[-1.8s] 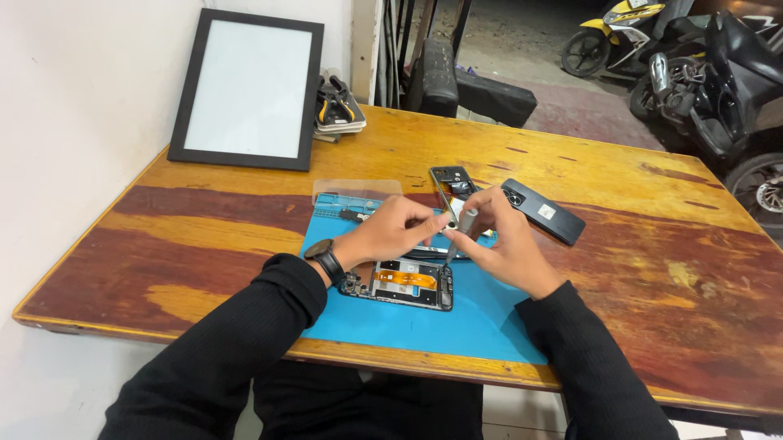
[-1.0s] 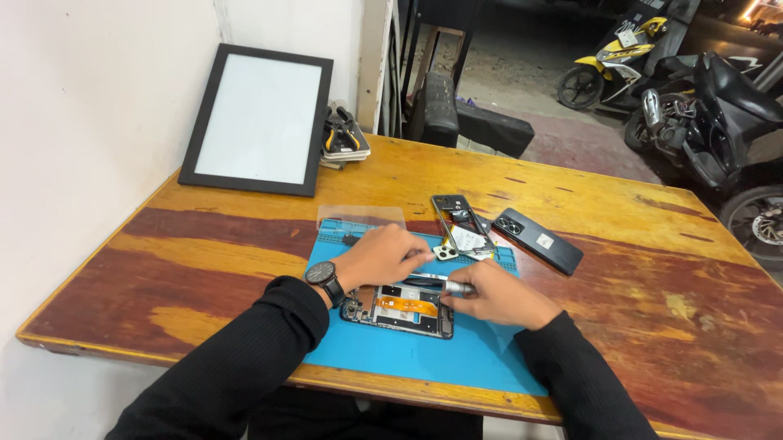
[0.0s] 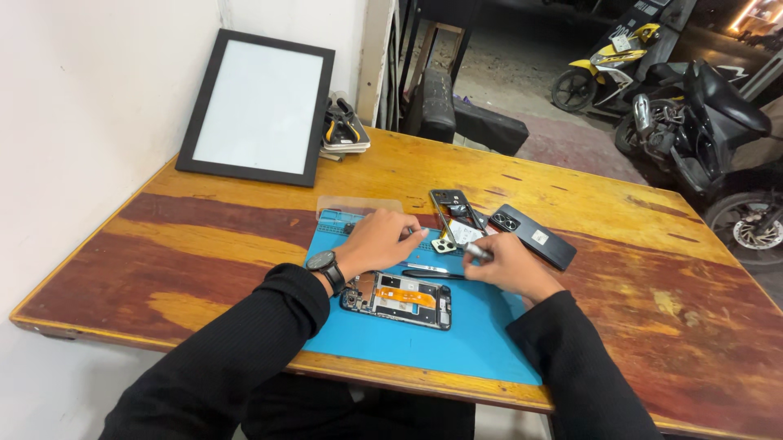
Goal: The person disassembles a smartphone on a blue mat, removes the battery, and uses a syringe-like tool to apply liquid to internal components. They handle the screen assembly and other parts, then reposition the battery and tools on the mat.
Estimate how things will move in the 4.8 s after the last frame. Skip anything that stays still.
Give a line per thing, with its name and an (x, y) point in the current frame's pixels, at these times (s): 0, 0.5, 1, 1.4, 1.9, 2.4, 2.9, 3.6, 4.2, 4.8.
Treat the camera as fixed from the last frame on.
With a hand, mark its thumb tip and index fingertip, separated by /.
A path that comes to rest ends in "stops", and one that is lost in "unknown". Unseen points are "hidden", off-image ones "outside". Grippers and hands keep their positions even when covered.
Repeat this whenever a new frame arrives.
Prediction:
silver precision screwdriver: (475, 251) (495, 237) (499, 229) (470, 274) (466, 278) stops
left hand: (426, 234)/(416, 238) (425, 239)/(415, 245) (430, 243)/(421, 246) (441, 315)/(444, 271) (442, 313)/(442, 275) (441, 314)/(444, 277) (440, 315)/(445, 277) (438, 314)/(441, 276) (439, 313)/(447, 281) (440, 314)/(446, 280)
right hand: (467, 271)/(468, 269) (482, 244)/(483, 242) (480, 228)/(489, 238) (466, 257)/(459, 277) (463, 268)/(456, 282) stops

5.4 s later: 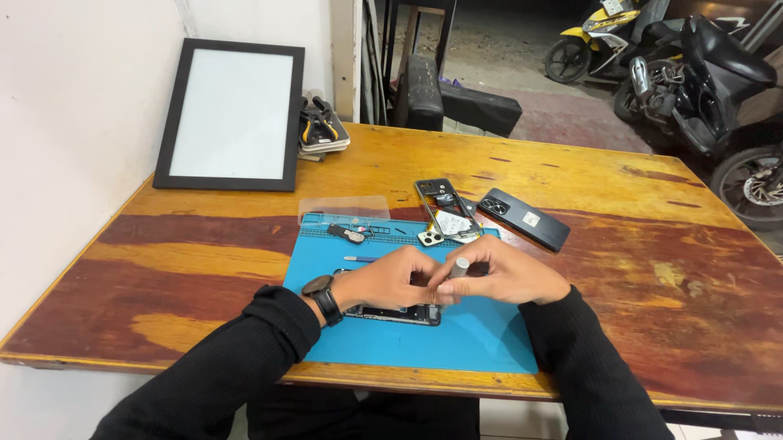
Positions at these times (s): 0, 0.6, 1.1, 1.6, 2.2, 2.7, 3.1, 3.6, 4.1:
silver precision screwdriver: (455, 274) (448, 268) (457, 280) (458, 280) (452, 285) (453, 286) (486, 259) (456, 289) (450, 300)
left hand: (451, 304)/(450, 301) (450, 311)/(430, 298) (450, 317)/(449, 305) (449, 294)/(409, 284) (449, 316)/(419, 288) (439, 314)/(426, 294) (427, 322)/(425, 295) (422, 279)/(398, 266) (427, 290)/(404, 269)
right hand: (446, 293)/(435, 291) (443, 284)/(437, 273) (456, 287)/(446, 285) (457, 284)/(444, 278) (453, 281)/(441, 272) (455, 276)/(445, 270) (484, 219)/(480, 241) (449, 322)/(438, 313) (442, 323)/(439, 314)

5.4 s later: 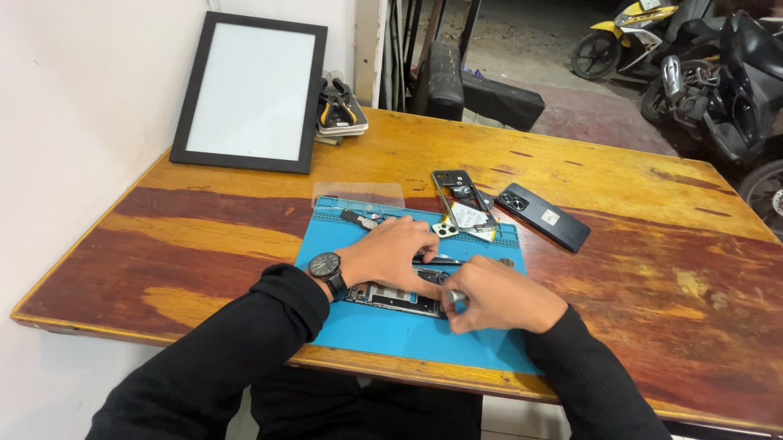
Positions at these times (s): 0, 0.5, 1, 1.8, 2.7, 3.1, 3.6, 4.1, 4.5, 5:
silver precision screwdriver: (456, 302) (467, 302) (465, 306) (497, 268) hidden hidden hidden hidden hidden hidden
phone mid-frame housing: (464, 200) (464, 200) (464, 200) (464, 200) (450, 200) (441, 187) (436, 199) (413, 231) (410, 226) (376, 185)
left hand: (440, 306)/(416, 262) (440, 307)/(414, 263) (444, 304)/(416, 262) (441, 307)/(417, 267) (411, 216)/(398, 225) (391, 178)/(377, 163) (393, 189)/(387, 205) (371, 217)/(385, 202) (392, 250)/(393, 196) (369, 207)/(349, 168)
right hand: (456, 322)/(454, 315) (459, 326)/(443, 310) (462, 321)/(458, 318) (495, 301)/(499, 288) (440, 235)/(486, 223) (463, 226)/(478, 186) (495, 201)/(459, 228) (457, 266)/(445, 222) (449, 268)/(448, 210) (463, 241)/(472, 219)

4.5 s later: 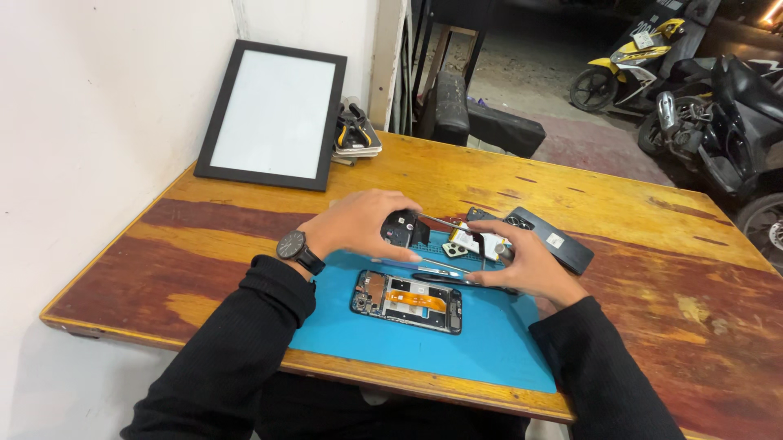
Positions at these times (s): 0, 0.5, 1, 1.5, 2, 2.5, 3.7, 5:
silver precision screwdriver: hidden hidden (516, 236) (454, 283) (454, 294) (453, 299) (443, 291) (416, 293)
phone mid-frame housing: (432, 242) (398, 203) (397, 214) (401, 219) (404, 222) (396, 223) stops
white and yellow phone battery: (480, 242) (474, 239) (470, 235) (413, 290) (415, 299) (411, 302) (407, 301) (402, 298)
left hand: (416, 264)/(415, 214) (392, 223)/(373, 186) (395, 232)/(377, 199) (401, 242)/(380, 205) (402, 246)/(385, 193) (405, 351)/(397, 294) (404, 365)/(390, 299) (403, 363)/(387, 295)
right hand: (470, 284)/(468, 229) (479, 259)/(487, 239) (481, 253)/(486, 233) (430, 310)/(427, 276) (430, 331)/(427, 286) (432, 340)/(421, 300) (412, 317)/(411, 286) (390, 311)/(382, 277)

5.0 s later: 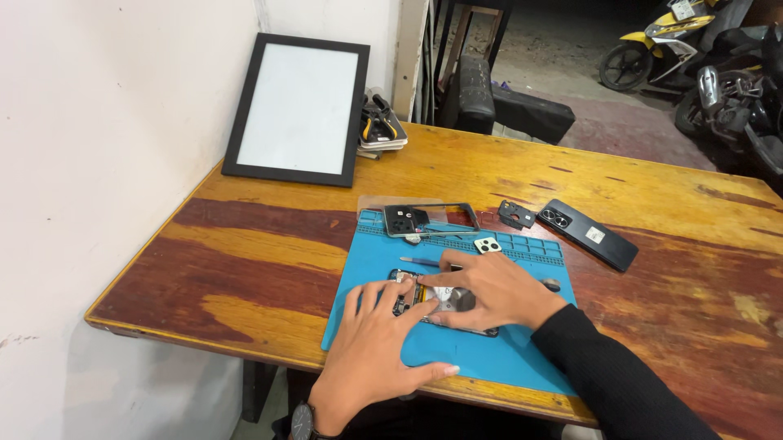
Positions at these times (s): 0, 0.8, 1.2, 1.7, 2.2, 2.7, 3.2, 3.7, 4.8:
silver precision screwdriver: (461, 299) (460, 306) (447, 311) (430, 285) (442, 290) (471, 260) (487, 261) (493, 271) (491, 282)
opened smartphone body: (440, 303) (434, 303) (433, 305) (443, 308) (446, 316) (459, 286) (457, 302) (455, 310) (455, 318)
white and yellow phone battery: (442, 301) (444, 303) (437, 310) (438, 309) (450, 318) (470, 303) (471, 313) (472, 325) (469, 332)
left hand: (452, 376)/(431, 302) (433, 324)/(388, 286) (425, 327)/(391, 290) (406, 308)/(380, 276) (415, 309)/(388, 285) (461, 296)/(430, 261) (450, 295)/(441, 263) (435, 282)/(421, 265) (424, 284)/(427, 272)
right hand: (435, 320)/(423, 281) (432, 331)/(428, 283) (425, 336)/(415, 286) (412, 297)/(422, 271) (423, 332)/(436, 282) (430, 285)/(456, 240) (454, 267)/(445, 262) (450, 281)/(439, 267) (449, 293)/(434, 266)

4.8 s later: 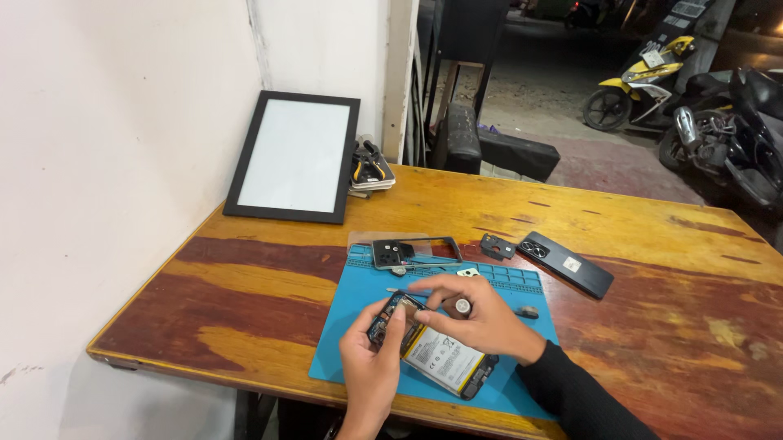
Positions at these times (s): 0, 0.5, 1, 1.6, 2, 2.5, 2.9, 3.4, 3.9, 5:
left hand: (400, 310)/(405, 300) (406, 313)/(408, 308) (406, 312)/(410, 309) (404, 312)/(410, 310) (404, 311)/(410, 309) (405, 314)/(409, 311) stops
right hand: (422, 318)/(409, 293) (415, 304)/(413, 306) (417, 307)/(414, 308) (415, 309)/(412, 309) (415, 308)/(413, 308) (416, 311)/(413, 311) stops

